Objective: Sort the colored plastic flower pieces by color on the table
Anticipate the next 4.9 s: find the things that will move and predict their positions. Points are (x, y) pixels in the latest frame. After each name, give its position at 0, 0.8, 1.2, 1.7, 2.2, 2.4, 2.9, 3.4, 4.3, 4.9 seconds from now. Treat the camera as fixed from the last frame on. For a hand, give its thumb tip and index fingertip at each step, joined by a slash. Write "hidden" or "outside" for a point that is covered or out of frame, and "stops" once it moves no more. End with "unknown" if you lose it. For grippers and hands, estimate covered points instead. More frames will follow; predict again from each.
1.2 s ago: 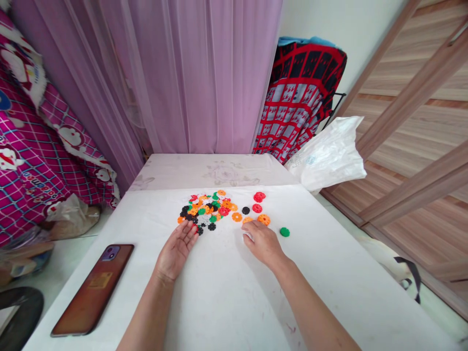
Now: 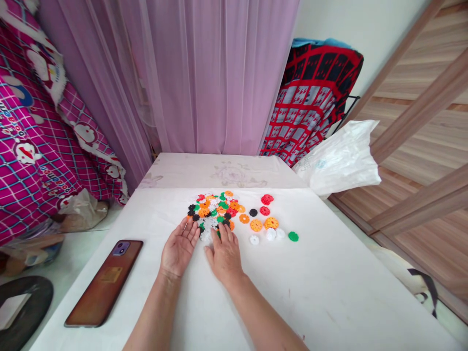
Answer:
white flower piece: hidden (209, 234) (214, 232) (261, 240) (255, 240) stops
green flower piece: hidden hidden hidden (224, 239) (224, 239) (224, 239) (224, 240) (224, 239) (294, 235) hidden
right hand: (207, 247)/(211, 230) (209, 237)/(208, 233) (213, 235)/(213, 230) (263, 244)/(263, 238) (258, 242)/(258, 237) (260, 243)/(257, 239) (227, 243)/(226, 237) (228, 244)/(227, 237) (295, 237)/(302, 232) (288, 238)/(285, 235)

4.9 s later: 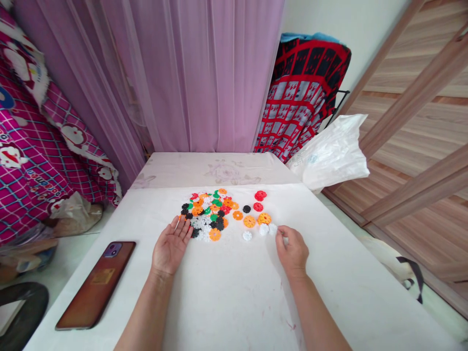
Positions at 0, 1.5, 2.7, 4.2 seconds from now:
green flower piece: hidden (274, 219) (286, 230) (286, 230)
orange flower piece: (215, 234) (215, 234) (215, 234) (251, 218)
left hand: (171, 225)/(177, 217) (171, 228)/(177, 220) (168, 238)/(173, 228) (167, 237)/(172, 227)
right hand: (279, 232)/(277, 230) (277, 221)/(275, 218) (293, 225)/(289, 223) (250, 220)/(249, 209)

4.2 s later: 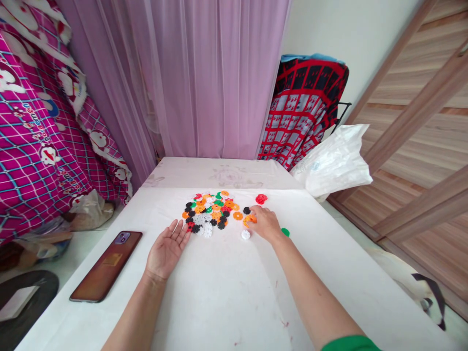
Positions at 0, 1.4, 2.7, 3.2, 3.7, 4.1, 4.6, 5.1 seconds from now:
orange flower piece: (238, 215) (251, 212) hidden (249, 221) stops
black flower piece: (226, 214) (226, 214) (223, 219) (240, 213) (254, 208) (248, 208) stops
right hand: (250, 221)/(250, 211) (252, 217)/(251, 207) (226, 224)/(225, 218) (226, 232)/(222, 229) (254, 206)/(250, 203) (251, 206)/(247, 204) (255, 203)/(249, 203) (223, 230)/(225, 225)

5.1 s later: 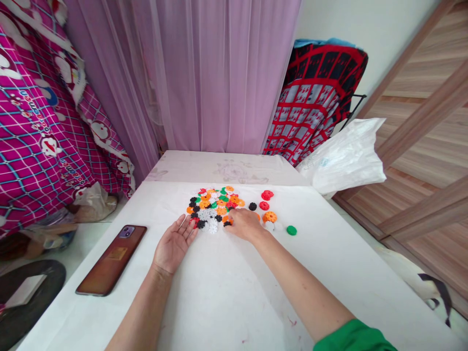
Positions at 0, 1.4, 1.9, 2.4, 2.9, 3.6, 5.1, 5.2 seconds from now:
black flower piece: (227, 224) (255, 203) (252, 205) (252, 206) (252, 207) hidden hidden hidden
black flower piece: (231, 209) (231, 209) (231, 209) (232, 209) (255, 200) (252, 205) stops
black flower piece: (219, 218) (219, 218) (219, 218) (219, 218) (219, 218) (219, 218) (254, 203) (253, 203)
right hand: (228, 226)/(230, 221) (257, 206)/(256, 203) (254, 203)/(251, 200) (233, 213)/(231, 209) (256, 203)/(254, 198) (251, 205)/(248, 201) (258, 207)/(254, 199) (257, 207)/(253, 199)

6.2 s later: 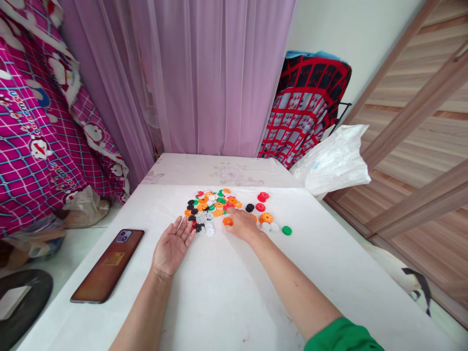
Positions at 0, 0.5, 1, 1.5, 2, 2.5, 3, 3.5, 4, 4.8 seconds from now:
orange flower piece: (228, 221) (251, 215) stops
red flower piece: hidden (193, 224) (193, 224) (193, 224) (202, 229) (202, 234) (202, 236) (225, 242) (270, 205) (262, 197)
left hand: (175, 225)/(180, 218) (175, 225)/(180, 217) (170, 225)/(175, 216) (179, 229)/(177, 221) (196, 239)/(204, 228) (200, 240)/(198, 228) (200, 237)/(200, 231) (221, 239)/(222, 240) (213, 233)/(212, 236) (215, 235)/(214, 238)
right hand: (229, 225)/(229, 214) (253, 218)/(252, 208) (254, 218)/(251, 210) (201, 245)/(200, 228) (215, 250)/(214, 237) (221, 254)/(217, 246) (228, 259)/(221, 251) (231, 245)/(228, 245) (272, 208)/(269, 211) unknown

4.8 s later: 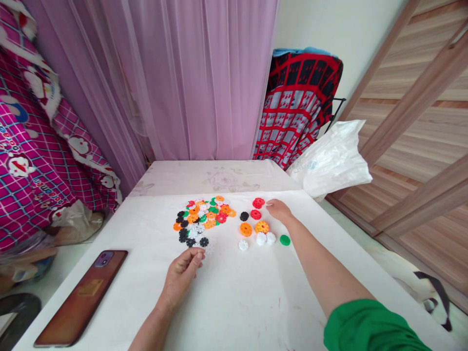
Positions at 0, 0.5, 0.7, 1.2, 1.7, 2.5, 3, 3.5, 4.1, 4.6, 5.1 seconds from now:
white flower piece: (209, 251) (209, 251) (209, 251) (209, 251) (209, 251) (210, 254) (229, 256) (244, 245) (243, 245) (243, 245) hidden
white flower piece: (213, 242) (213, 242) (213, 242) (213, 242) (213, 242) (213, 242) (213, 242) (213, 242) (213, 242) (213, 243) (243, 248)
left hand: (203, 254)/(204, 255) (203, 254)/(205, 254) (202, 253)/(204, 253) (180, 255)/(183, 250) (185, 270)/(193, 263) (184, 271)/(191, 262) (176, 253)/(182, 248) (177, 254)/(183, 250) stops

